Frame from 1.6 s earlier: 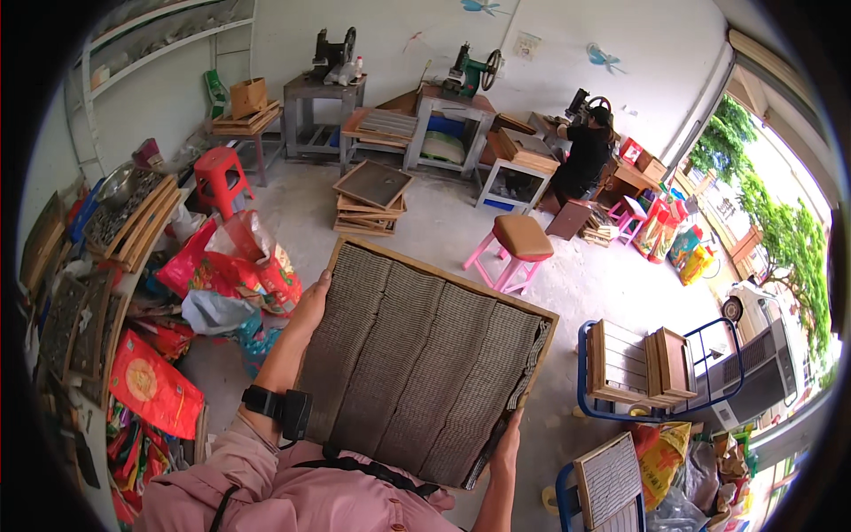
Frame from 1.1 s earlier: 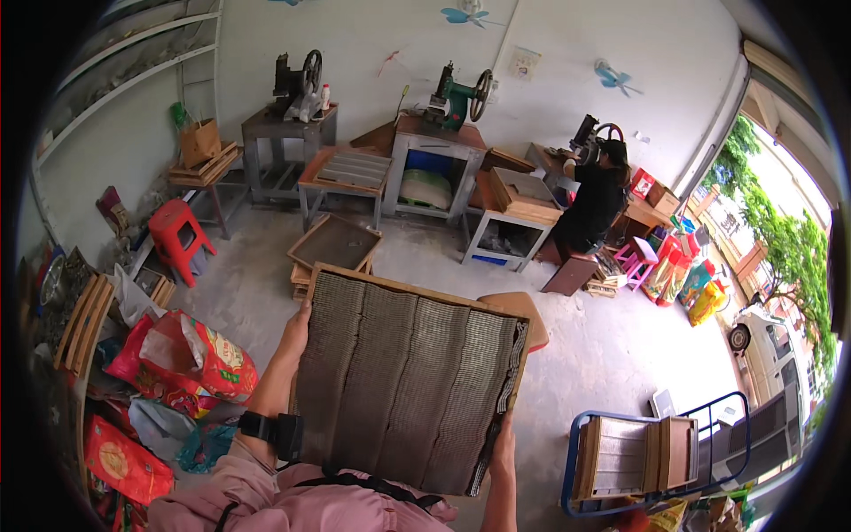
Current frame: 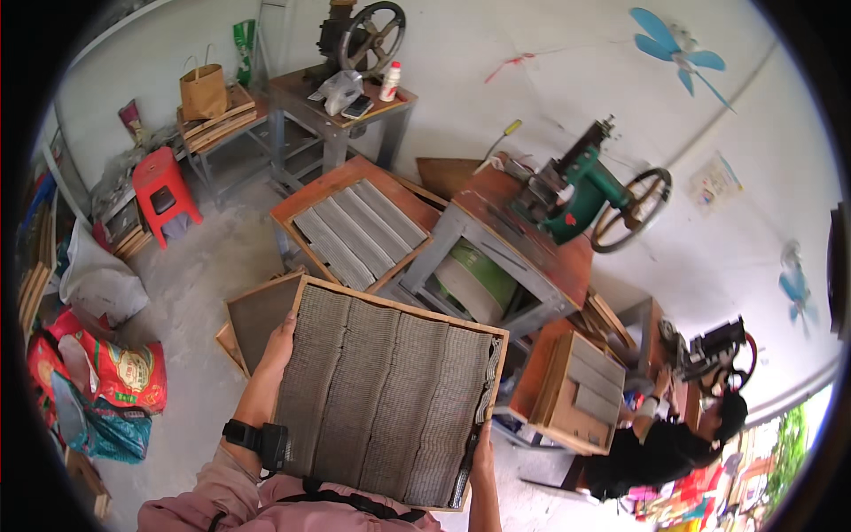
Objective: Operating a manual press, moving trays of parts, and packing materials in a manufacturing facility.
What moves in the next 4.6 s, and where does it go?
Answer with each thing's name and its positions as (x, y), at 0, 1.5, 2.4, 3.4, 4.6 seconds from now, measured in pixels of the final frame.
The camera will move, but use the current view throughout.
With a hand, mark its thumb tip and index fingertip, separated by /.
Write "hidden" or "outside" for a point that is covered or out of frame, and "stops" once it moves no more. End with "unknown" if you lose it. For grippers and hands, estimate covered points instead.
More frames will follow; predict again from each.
wooden tray filled with rows of metal parts: (383, 395) (338, 215) (348, 219) (329, 230) hidden
left hand: (289, 313)/(301, 322) (276, 275)/(282, 284) (284, 283)/(293, 297) (335, 385)/(345, 394) outside
right hand: (488, 424)/(466, 429) (380, 203)/(381, 220) (391, 207)/(399, 220) (344, 237)/(350, 236) (195, 503)/(190, 494)

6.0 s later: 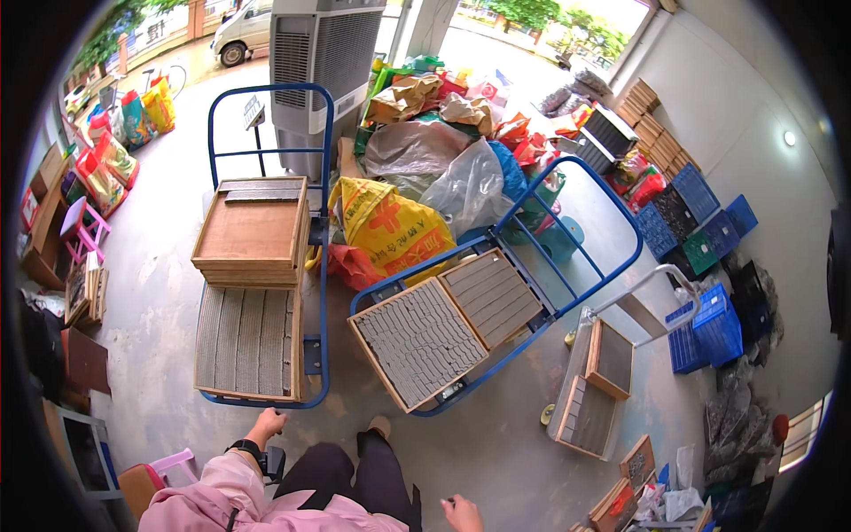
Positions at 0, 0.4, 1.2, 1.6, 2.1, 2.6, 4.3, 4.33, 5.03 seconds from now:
red woven sack with translucent plastic liner: (415, 149) (415, 149) (415, 149) (415, 149) (412, 141) (378, 181) outside outside hidden
left hand: (289, 417)/(284, 419) (293, 346)/(291, 353) (336, 133)/(323, 127) (331, 138)/(326, 132) (331, 140)/(325, 137) (361, 185)/(347, 195) outside outside unknown
right hand: (444, 500)/(451, 500) (510, 383)/(517, 383) (405, 175)/(403, 182) (399, 174)/(399, 181) (414, 154)/(412, 154) (404, 227)/(402, 231) (166, 498)/(165, 495) (162, 500)/(161, 498) unknown

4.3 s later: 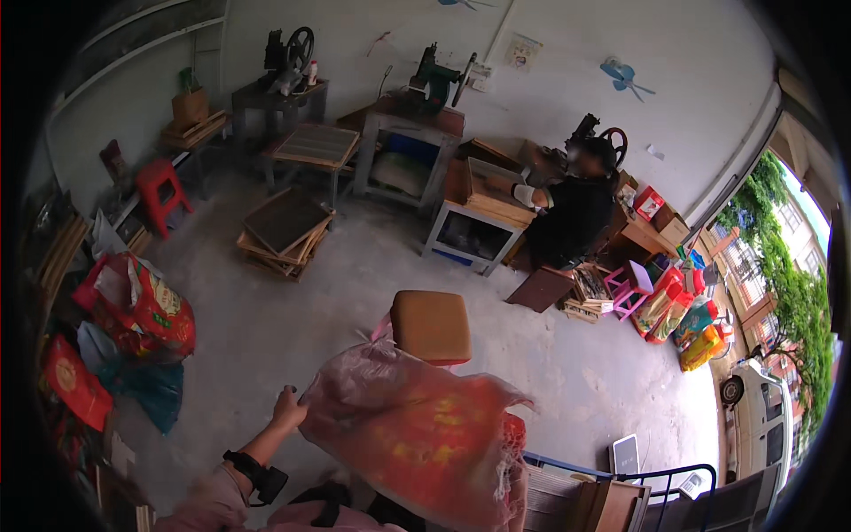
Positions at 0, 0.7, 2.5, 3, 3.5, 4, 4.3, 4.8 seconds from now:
red woven sack with translucent plastic liner: (419, 432) (384, 289) (369, 162) (392, 172) (412, 138) (401, 130) (402, 119) (386, 128)
left hand: (305, 404)/(293, 392) (375, 268)/(359, 255) (368, 165)/(367, 161) (381, 161)/(379, 163) (421, 121)/(424, 129) (393, 111)/(396, 117) (384, 92)/(390, 99) (386, 125)/(378, 129)
right hand: (491, 455)/(489, 446) (397, 273)/(396, 268) (402, 139)/(398, 150) (420, 154)/(409, 165) (410, 128)/(411, 131) (413, 126)/(415, 124) (418, 121)/(418, 119) (394, 118)/(393, 114)

